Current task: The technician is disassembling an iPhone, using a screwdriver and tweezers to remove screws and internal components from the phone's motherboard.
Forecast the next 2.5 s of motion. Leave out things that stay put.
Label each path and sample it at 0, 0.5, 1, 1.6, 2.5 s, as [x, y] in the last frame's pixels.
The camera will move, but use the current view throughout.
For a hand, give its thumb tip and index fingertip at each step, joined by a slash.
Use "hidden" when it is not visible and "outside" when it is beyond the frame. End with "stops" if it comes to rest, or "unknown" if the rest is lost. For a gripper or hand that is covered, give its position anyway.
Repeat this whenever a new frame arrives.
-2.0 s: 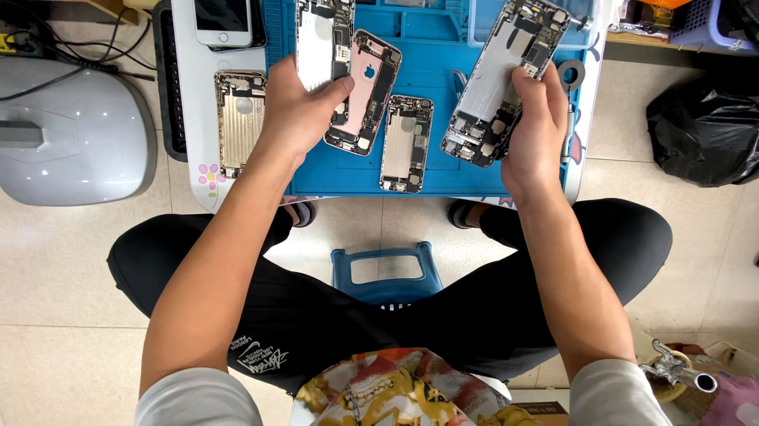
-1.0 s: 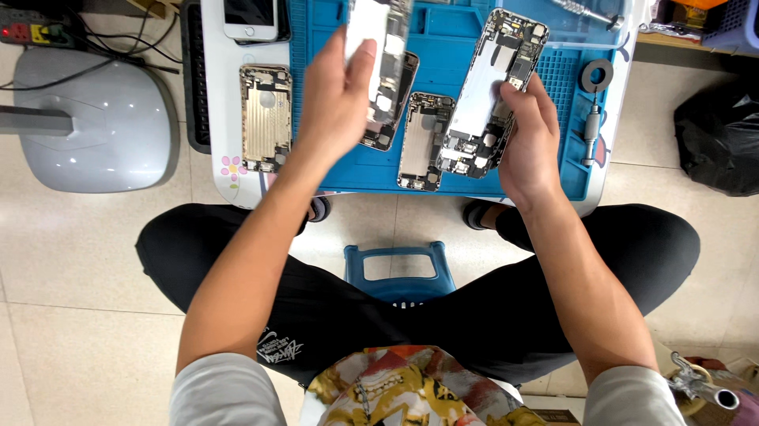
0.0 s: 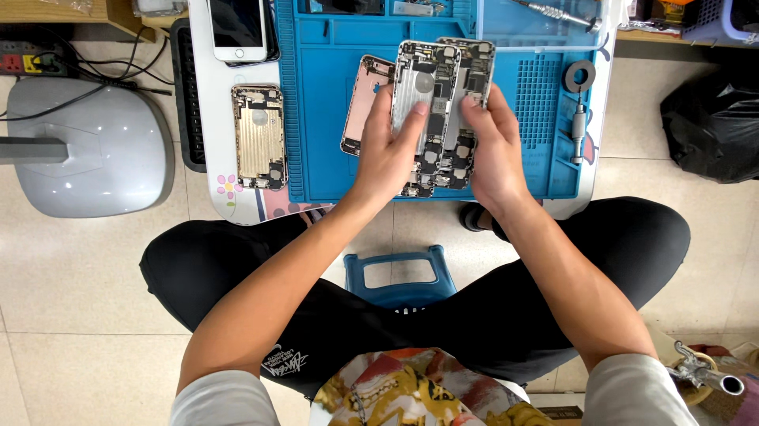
silver iPhone housing: [422, 112] [413, 126] [403, 117] [377, 101] [378, 110]
stack of iPhone housings: [465, 109] [436, 134] [420, 119] [389, 99] [396, 94]
left hand: [422, 103]/[421, 88] [448, 117]/[436, 102] [438, 107]/[442, 95] [414, 91]/[400, 89] [409, 100]/[398, 78]
right hand: [470, 101]/[459, 80] [456, 126]/[442, 77] [405, 187]/[434, 92] [397, 184]/[417, 125] [425, 131]/[425, 125]

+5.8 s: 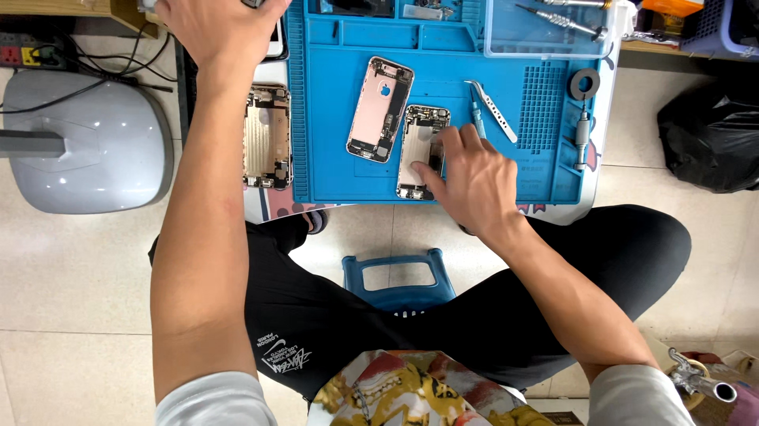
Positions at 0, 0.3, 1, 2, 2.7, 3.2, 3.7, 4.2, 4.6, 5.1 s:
pink iPhone housing with logo cutout: [379, 109] [379, 109] [381, 111] [262, 136] [393, 141] stops
pale gold iPhone housing: [421, 151] [420, 152] [426, 152] [421, 151] [457, 130] [457, 129] [465, 125] [458, 137] [453, 139] [449, 140]
gold iPhone housing: [267, 136] [267, 136] [267, 136] [267, 136] [267, 136] [267, 136] [267, 136] [264, 133] [211, 131] [203, 144]
right hand: [416, 166]/[446, 146] [415, 166]/[436, 109] [421, 165]/[443, 103] [418, 161]/[438, 99] [479, 98]/[473, 85] [482, 91]/[476, 81] [494, 85]/[485, 70] [487, 97]/[478, 86] [481, 99]/[472, 87] [475, 101]/[465, 90]

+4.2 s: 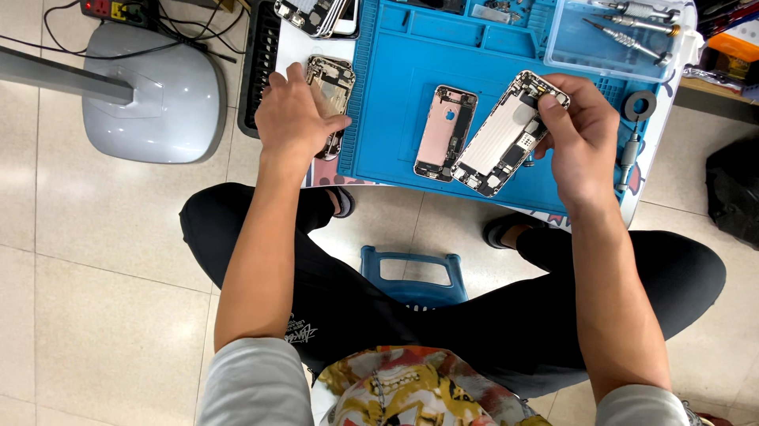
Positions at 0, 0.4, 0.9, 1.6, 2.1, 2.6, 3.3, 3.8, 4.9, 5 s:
pale gold iPhone housing: [510, 133] [504, 133] [500, 135] [506, 133] [503, 132] [465, 144] [321, 97] stops
gold iPhone housing: [327, 102] [285, 90] [282, 95] [321, 99] [323, 101] [329, 119] stops
blue precision screwdriver: [523, 149] [523, 149] [523, 149] [523, 149] [523, 149] [523, 149] [523, 149] [523, 149] [555, 90] [556, 87]
curved metal tweezers: [539, 89] [539, 89] [539, 89] [539, 89] [539, 89] [539, 89] [539, 89] [539, 89] [548, 77] [548, 74]
left hand: [351, 123]/[299, 76] [314, 103]/[260, 70] [305, 103]/[272, 100] [343, 107]/[310, 97] [354, 112]/[295, 53] [459, 151]/[457, 114] [294, 85]/[303, 68] [311, 78]/[303, 61] [465, 158]/[471, 94] [465, 159]/[471, 93]
right hand: [546, 97]/[538, 86] [540, 98]/[532, 86] [533, 100]/[525, 89] [539, 99]/[531, 86] [535, 100]/[529, 84] [491, 119]/[489, 100] [489, 114]/[488, 100] [533, 108]/[541, 104] [535, 109]/[556, 102] [540, 109]/[558, 106]

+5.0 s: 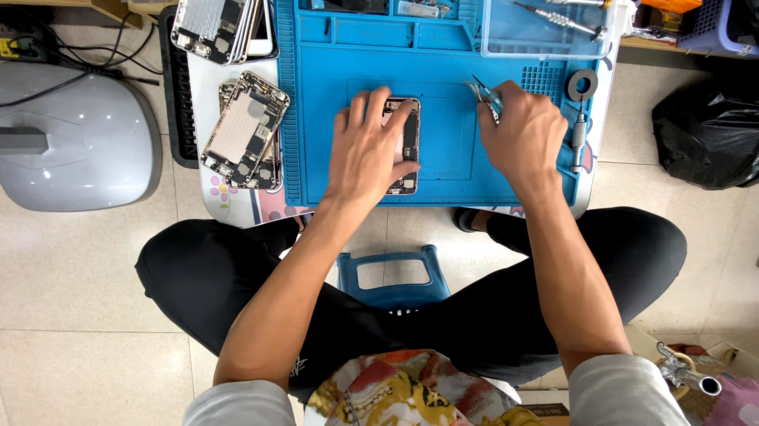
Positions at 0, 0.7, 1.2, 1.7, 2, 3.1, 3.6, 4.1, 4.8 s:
pink iPhone housing with logo cutout: [401, 144] [397, 144] [401, 144] [414, 151] stops
blue precision screwdriver: [491, 101] [486, 98] [479, 99] [441, 116] [438, 115] [430, 122] stops
curved metal tweezers: [479, 95] [484, 100] [490, 108] stops
left hand: [417, 169]/[410, 103] [419, 168]/[407, 104] [421, 171]/[403, 104] [431, 176]/[424, 101] [429, 177]/[422, 99] [434, 178]/[417, 95] [434, 178]/[417, 95] [434, 180]/[418, 118] [434, 180]/[420, 123]
right hand: [484, 104]/[502, 98] [473, 104]/[489, 98] [483, 106]/[471, 103] [440, 121]/[436, 114] [439, 118]/[437, 113] [434, 118]/[442, 110] [436, 117]/[435, 110] [437, 115]/[439, 115] [439, 118]/[440, 116]

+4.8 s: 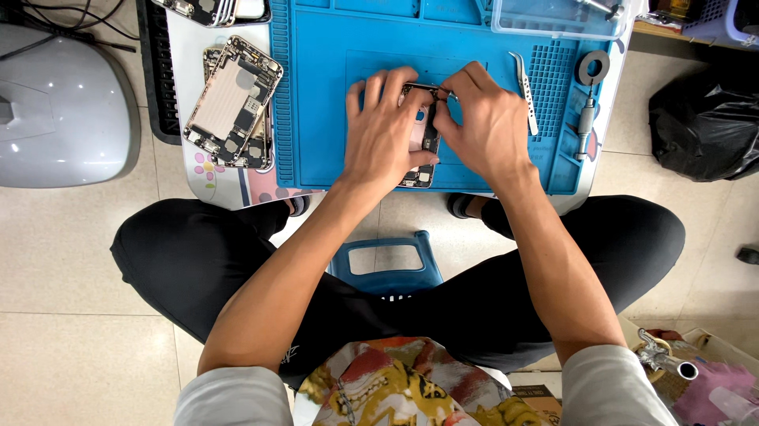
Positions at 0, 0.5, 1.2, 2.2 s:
blue precision screwdriver: [448, 96] [483, 90] [486, 65] [487, 55]
right hand: [445, 97]/[446, 94] [457, 90]/[458, 86] [472, 48]/[472, 50] [469, 47]/[474, 44]

